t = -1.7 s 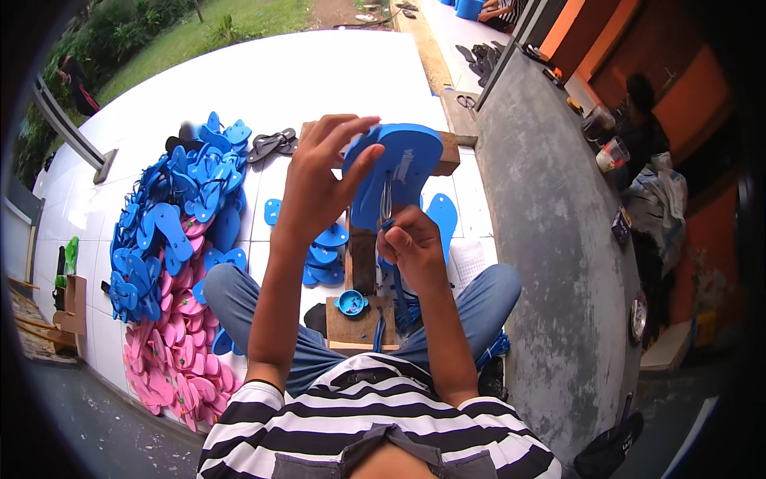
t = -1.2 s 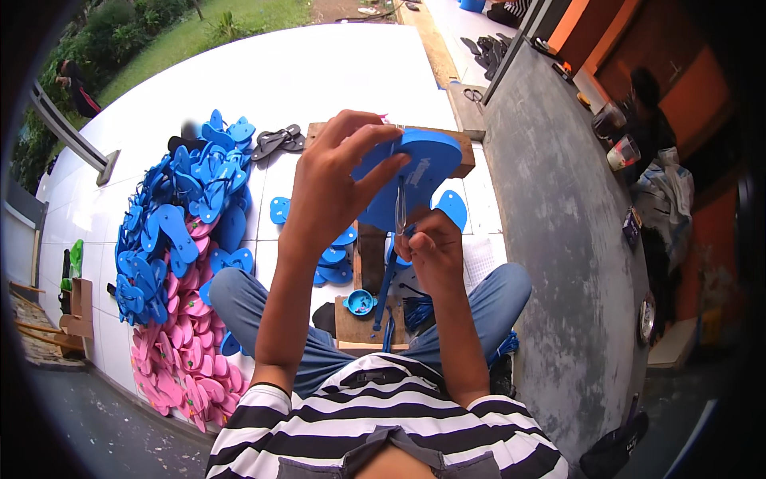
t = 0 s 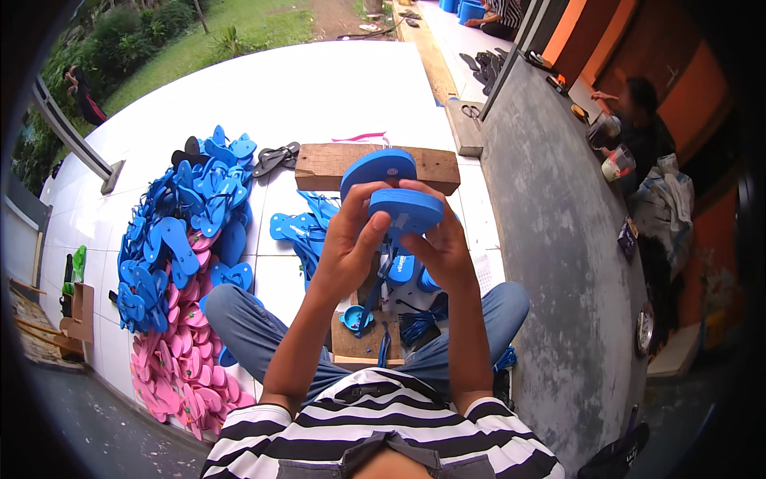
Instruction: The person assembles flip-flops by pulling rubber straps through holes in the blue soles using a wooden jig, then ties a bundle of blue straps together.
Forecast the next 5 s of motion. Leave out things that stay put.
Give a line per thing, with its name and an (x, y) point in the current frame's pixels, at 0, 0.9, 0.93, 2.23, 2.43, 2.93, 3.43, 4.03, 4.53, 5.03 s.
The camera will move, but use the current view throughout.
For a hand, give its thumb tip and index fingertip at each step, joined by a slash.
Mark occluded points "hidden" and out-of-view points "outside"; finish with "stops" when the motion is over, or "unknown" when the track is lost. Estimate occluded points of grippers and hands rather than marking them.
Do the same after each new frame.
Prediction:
blue flip-flop with strap: (405, 218) (406, 320) (403, 313) (367, 278) (371, 273) (377, 185) (375, 199) (376, 201) (376, 203) (376, 207)
left hand: (383, 211)/(392, 196) (400, 329)/(403, 299) (398, 328)/(402, 299) (387, 303)/(355, 270) (395, 298)/(359, 261) (387, 178)/(343, 135) (369, 321)/(378, 309) (404, 286)/(402, 279) (353, 181)/(339, 148) (372, 186)/(362, 160)
right hand: (398, 235)/(410, 184) (378, 325)/(401, 280) (379, 324)/(401, 280) (388, 281)/(401, 265) (391, 275)/(406, 265) (396, 203)/(408, 211) (369, 335)/(368, 326) (394, 249)/(403, 241) (403, 241)/(389, 237) (397, 247)/(383, 247)

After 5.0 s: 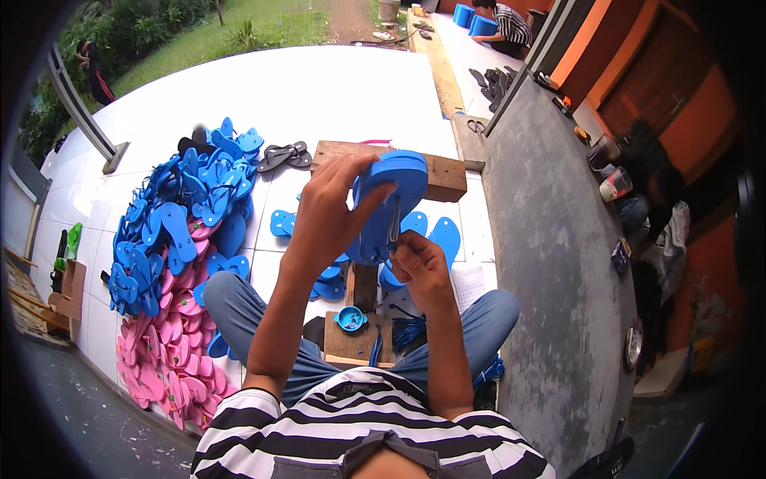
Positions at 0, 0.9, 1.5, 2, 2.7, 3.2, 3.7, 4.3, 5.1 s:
blue flip-flop with strap: (384, 208) (392, 232) (405, 303) (397, 322) (393, 313) (367, 300) (369, 303) (416, 326) (414, 316)
blue rubber strap: (376, 348) (376, 348) (376, 348) hidden hidden hidden hidden (376, 349) (321, 300)
left hand: (382, 188)/(375, 161) (380, 189)/(380, 180) (379, 295)/(369, 278) (377, 375)/(376, 361) (379, 341)/(366, 317) (335, 308)/(329, 292) (332, 280)/(325, 271) (377, 360)/(365, 353) (332, 296)/(325, 294)
right hand: (400, 248)/(386, 248) (420, 199)/(394, 188) (381, 309)/(392, 286) (378, 339)/(380, 311) (379, 331)/(380, 300) (356, 325)/(359, 295) (369, 299)/(368, 300) (421, 321)/(415, 319) (362, 314)/(358, 306)

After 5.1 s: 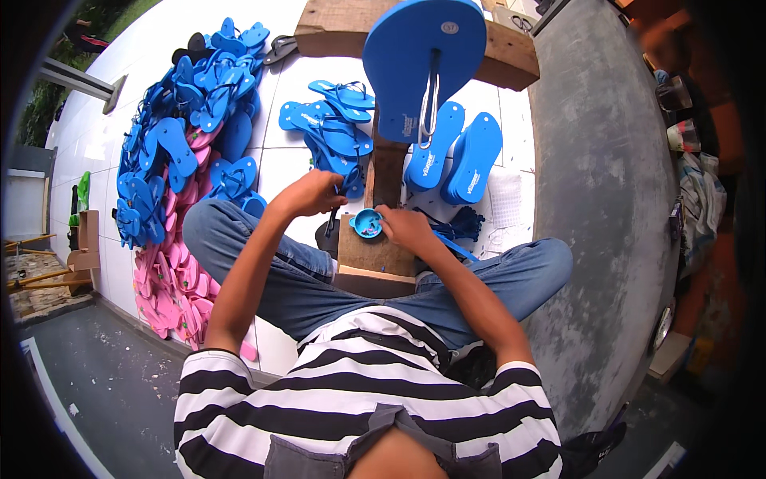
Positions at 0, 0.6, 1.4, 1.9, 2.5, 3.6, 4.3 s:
blue rubber strap: (336, 204) (393, 203) (394, 190) (403, 193) (408, 194) (405, 206) (416, 165)
left hand: (346, 201)/(339, 198) (392, 208)/(384, 200) (394, 195)/(384, 188) (402, 205)/(385, 196) (406, 212)/(393, 201) (406, 235)/(406, 213) (364, 116)/(369, 89)
right hand: (383, 221)/(378, 211) (381, 238)/(384, 230) (461, 170)/(447, 99) (449, 155)/(437, 101) (447, 178)/(454, 137) (432, 180)/(420, 166) (430, 163)/(436, 146)

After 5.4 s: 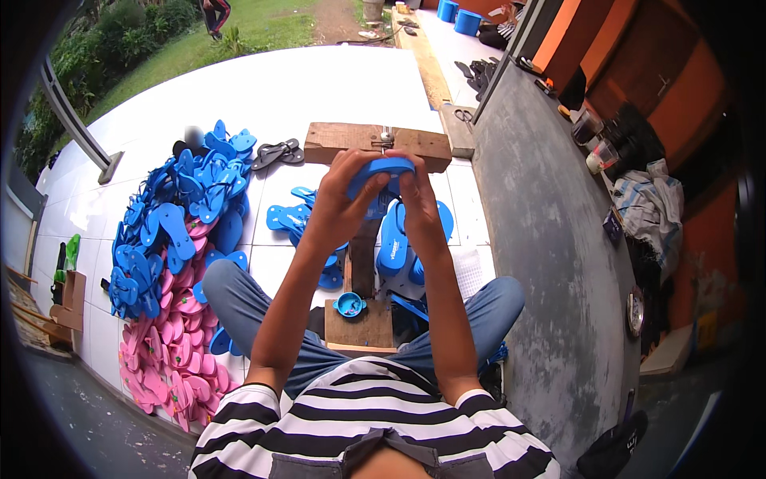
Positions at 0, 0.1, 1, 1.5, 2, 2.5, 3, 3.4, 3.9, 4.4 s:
blue flip-flop sole: (383, 182) (381, 193) (370, 263) (401, 244) (390, 242) (408, 202) (391, 175) stops
blue rubber strap: hidden hidden (371, 328) (359, 294) (372, 273) (388, 246) (377, 247) (370, 267) (367, 237) (377, 256)
left hand: (386, 177)/(385, 159) (384, 185)/(383, 170) (373, 279)/(374, 250) (344, 264)/(337, 233) (374, 240)/(369, 222) (384, 205)/(373, 184) (365, 228)/(360, 226) (369, 258)/(371, 262) (302, 273)/(333, 230) (366, 240)/(366, 270)
right hand: (406, 173)/(393, 154) (404, 177)/(391, 165) (382, 283)/(357, 290) (441, 249)/(426, 233) (389, 241)/(406, 221) (394, 221)/(429, 185) (384, 235)/(395, 224) (378, 277)/(373, 273) (414, 263)/(416, 260) (384, 231)/(365, 227)

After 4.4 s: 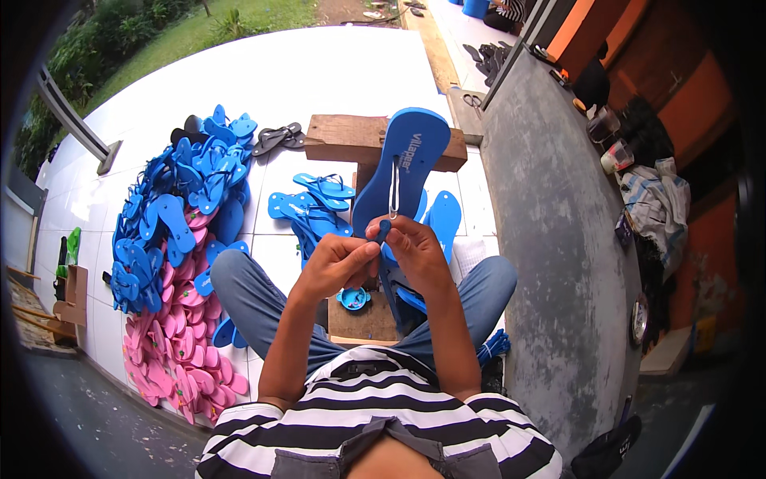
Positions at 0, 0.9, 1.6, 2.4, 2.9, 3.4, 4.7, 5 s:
blue flip-flop sole: (400, 174) (399, 167) (403, 164) (408, 194) (406, 203) (371, 297) (376, 239) (375, 213)
blue rubber strap: (384, 261) (394, 262) (382, 261) (396, 235) (376, 296) (380, 344) (353, 292) (359, 279)
left hand: (373, 244)/(373, 274) (408, 132)/(397, 132) (404, 140)/(393, 136) (397, 191)/(392, 170) (409, 184)/(409, 189) (372, 258)/(365, 267) (388, 244)/(364, 221) (392, 239)/(361, 196)
right hand: (392, 235)/(372, 229) (385, 222)/(387, 219) (414, 220)/(408, 210) (422, 220)/(440, 196) (401, 194)/(398, 178) (372, 292)/(392, 279) (398, 245)/(411, 239) (395, 246)/(410, 237)

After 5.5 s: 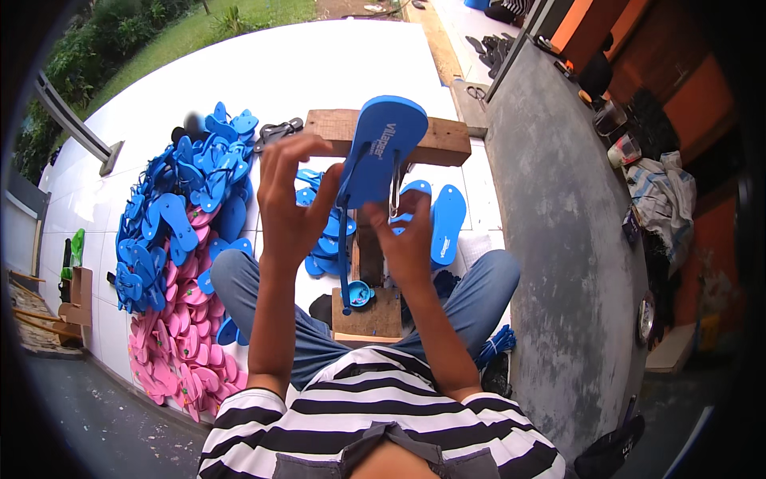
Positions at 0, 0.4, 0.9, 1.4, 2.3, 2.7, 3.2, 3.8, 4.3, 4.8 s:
blue flip-flop with strap: (422, 299) (422, 299) (422, 299) (422, 299) (422, 299) (422, 299) (422, 299) (422, 299) (433, 298) (406, 289)
blue flip-flop sole: (379, 152) (379, 152) (379, 152) (381, 163) (383, 220) (373, 336) (380, 336) (348, 300) (338, 274) (317, 273)
blue rubber strap: (343, 228) (351, 224) (372, 205) (366, 213) (382, 248) (373, 276) (364, 302) (357, 325) (342, 254) (316, 255)
left hand: (346, 179)/(329, 153) (365, 284)/(374, 274) (398, 253)/(400, 244) (388, 124)/(378, 107) (376, 194)/(371, 188) (395, 356)/(371, 326) (391, 366)/(383, 354) (345, 311)/(346, 294) (318, 320)/(315, 299) (315, 328)/(319, 302)
right hand: (362, 214)/(392, 198) (399, 291)/(397, 294) (420, 219)/(398, 233) (401, 187)/(394, 218) (416, 191)/(388, 183) (385, 329)/(395, 299) (379, 332)/(399, 306) (363, 310)/(358, 289) (434, 300)/(438, 293) (430, 293)/(424, 283)

